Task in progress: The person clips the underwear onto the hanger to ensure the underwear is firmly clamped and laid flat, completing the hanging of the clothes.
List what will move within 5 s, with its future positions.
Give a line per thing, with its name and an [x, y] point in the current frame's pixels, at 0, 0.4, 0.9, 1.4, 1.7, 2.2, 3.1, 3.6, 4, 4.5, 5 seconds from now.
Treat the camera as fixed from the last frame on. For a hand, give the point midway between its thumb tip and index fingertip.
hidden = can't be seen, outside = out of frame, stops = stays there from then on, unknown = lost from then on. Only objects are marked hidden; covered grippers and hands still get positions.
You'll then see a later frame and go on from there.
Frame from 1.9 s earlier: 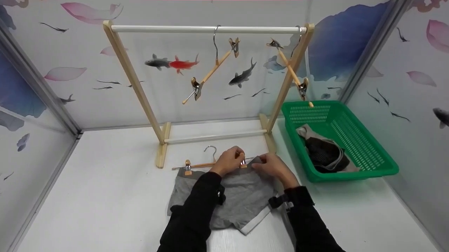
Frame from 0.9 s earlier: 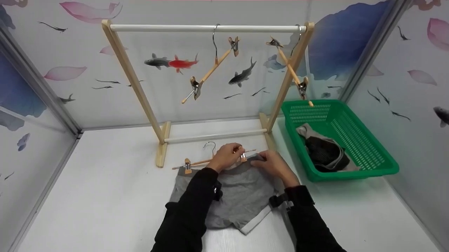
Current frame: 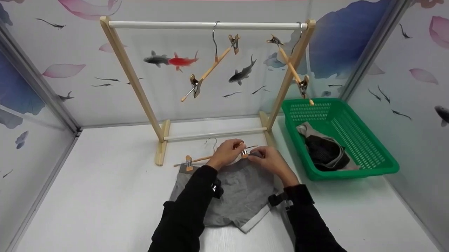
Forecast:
left hand: [248, 144] [247, 142] [246, 139] [246, 140] [246, 139] [247, 142] [248, 145] [249, 152] [245, 162] [227, 158] [221, 161]
right hand: [253, 157] [254, 156] [253, 155] [253, 153] [253, 152] [255, 148] [258, 150] [260, 152] [256, 152] [247, 158] [247, 164]

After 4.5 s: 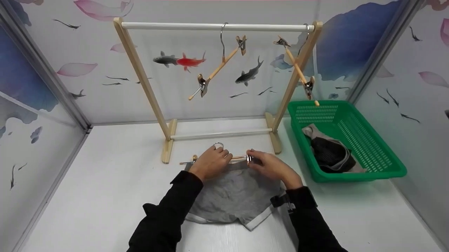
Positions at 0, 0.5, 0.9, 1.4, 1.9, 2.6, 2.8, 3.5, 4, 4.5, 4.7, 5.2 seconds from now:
grey boxer briefs: [230, 193] [231, 191] [232, 192] [231, 192] [232, 188] [235, 171] [237, 166] [236, 163] [227, 165] [219, 168] [212, 167] [189, 164]
wooden clip hanger: [220, 160] [222, 159] [222, 159] [222, 160] [223, 154] [229, 139] [231, 135] [229, 130] [218, 135] [208, 141] [205, 140] [187, 131]
left hand: [232, 158] [226, 160] [227, 162] [225, 161] [226, 152] [232, 139] [233, 135] [216, 130] [209, 130] [206, 136] [203, 133] [188, 122]
right hand: [252, 159] [251, 164] [251, 167] [252, 168] [258, 152] [258, 146] [259, 145] [254, 144] [242, 151] [228, 157] [224, 158] [201, 154]

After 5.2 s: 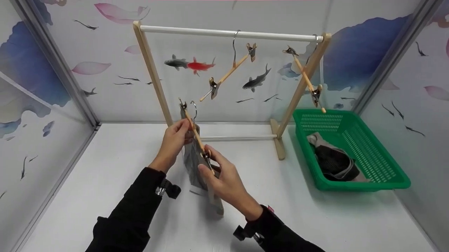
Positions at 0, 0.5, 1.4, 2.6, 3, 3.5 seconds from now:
grey boxer briefs: [195, 165] [185, 153] [172, 142] [168, 144] [161, 131] [163, 108]
wooden clip hanger: [195, 132] [183, 107] [166, 68] [159, 68] stops
left hand: [195, 123] [183, 99] [172, 62] [166, 70] [164, 73] [141, 67]
right hand: [207, 155] [194, 131] [169, 83] [161, 88] [161, 95] [181, 111]

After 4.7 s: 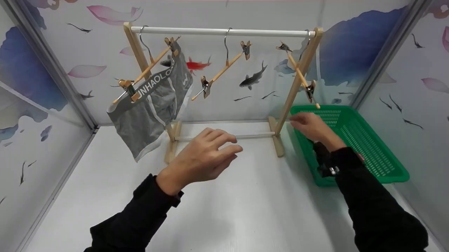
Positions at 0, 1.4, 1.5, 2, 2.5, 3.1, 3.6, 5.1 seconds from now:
black striped boxer briefs: [317, 149] [331, 158] [331, 157] [327, 142] [310, 142] [291, 155] [242, 181] [243, 183]
left hand: [241, 153] [308, 185] [310, 181] [313, 161] [310, 157] [273, 167] [219, 160] [197, 162]
right hand: [292, 123] [338, 147] [337, 148] [331, 114] [329, 104] [326, 118] [307, 145] [296, 150]

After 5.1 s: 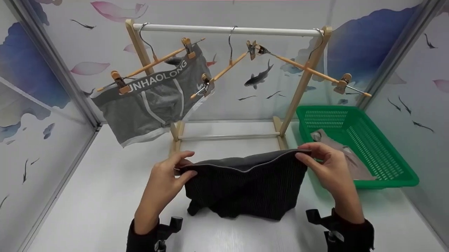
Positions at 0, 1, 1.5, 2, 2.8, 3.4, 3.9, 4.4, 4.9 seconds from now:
black striped boxer briefs: [246, 185] [256, 195] [249, 200] [242, 201] [239, 203] [238, 202] [239, 200] stops
left hand: [199, 164] [195, 168] [197, 171] [198, 166] [200, 171] [214, 181] [218, 191] [219, 192] [223, 202]
right hand: [301, 152] [314, 152] [296, 160] [284, 163] [279, 172] [268, 182] [266, 193] [266, 191] [260, 196]

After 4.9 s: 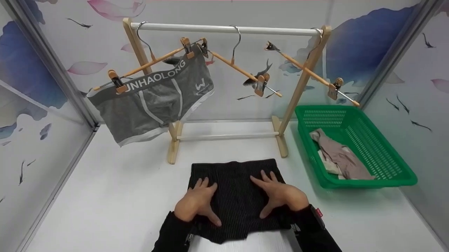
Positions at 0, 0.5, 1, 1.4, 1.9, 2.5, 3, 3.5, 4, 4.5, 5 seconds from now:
black striped boxer briefs: [237, 199] [240, 198] [240, 199] [260, 203] stops
wooden clip hanger: [306, 69] [306, 69] [306, 69] [306, 69] [306, 69] [305, 71] [303, 70] [307, 66] [303, 71] [293, 85] [266, 109]
right hand: [259, 196] [260, 195] [261, 198] [274, 165] [334, 117] [341, 96] [332, 96] [334, 95] [335, 102] [326, 114] [310, 131]

